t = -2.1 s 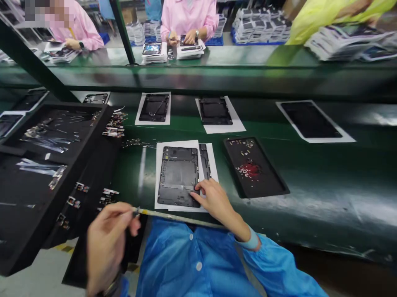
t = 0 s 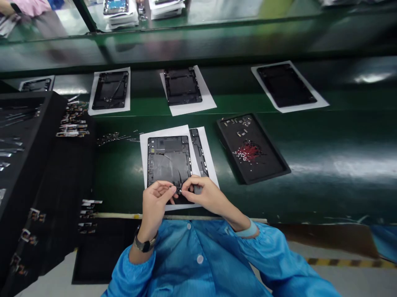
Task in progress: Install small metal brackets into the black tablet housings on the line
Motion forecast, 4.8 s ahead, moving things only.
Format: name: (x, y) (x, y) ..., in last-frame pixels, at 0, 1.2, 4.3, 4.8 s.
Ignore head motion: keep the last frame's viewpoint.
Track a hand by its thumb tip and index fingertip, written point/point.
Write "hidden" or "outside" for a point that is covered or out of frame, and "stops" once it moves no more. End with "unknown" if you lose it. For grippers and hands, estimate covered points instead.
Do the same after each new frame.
left hand: (177, 186)/(173, 186) (179, 190)/(172, 192) outside outside

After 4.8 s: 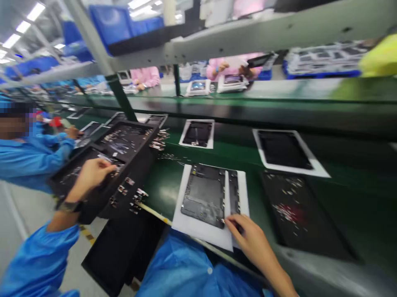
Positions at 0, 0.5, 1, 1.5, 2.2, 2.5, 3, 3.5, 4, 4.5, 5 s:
black flex cable with metal connector: (113, 167) (148, 205) (198, 189) (205, 190) (211, 191) (211, 192) (212, 192) (217, 196) (218, 198) stops
left hand: (117, 164)/(110, 169) (171, 218)/(168, 218) (203, 209)/(204, 210) (208, 209)/(209, 211) (211, 210)/(214, 215) (212, 212)/(213, 217) (208, 210)/(208, 208) (210, 210)/(208, 210) (211, 212)/(210, 214) stops
right hand: (226, 221)/(225, 225) (213, 206)/(215, 209) (219, 211)/(214, 210) (220, 212)/(215, 213) (217, 211)/(214, 215) (217, 212)/(214, 216) (216, 213)/(215, 217) (217, 215)/(215, 218) stops

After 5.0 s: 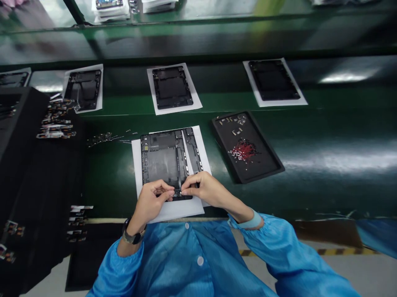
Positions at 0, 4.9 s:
right hand: (181, 192)/(181, 195) (187, 189)/(189, 190)

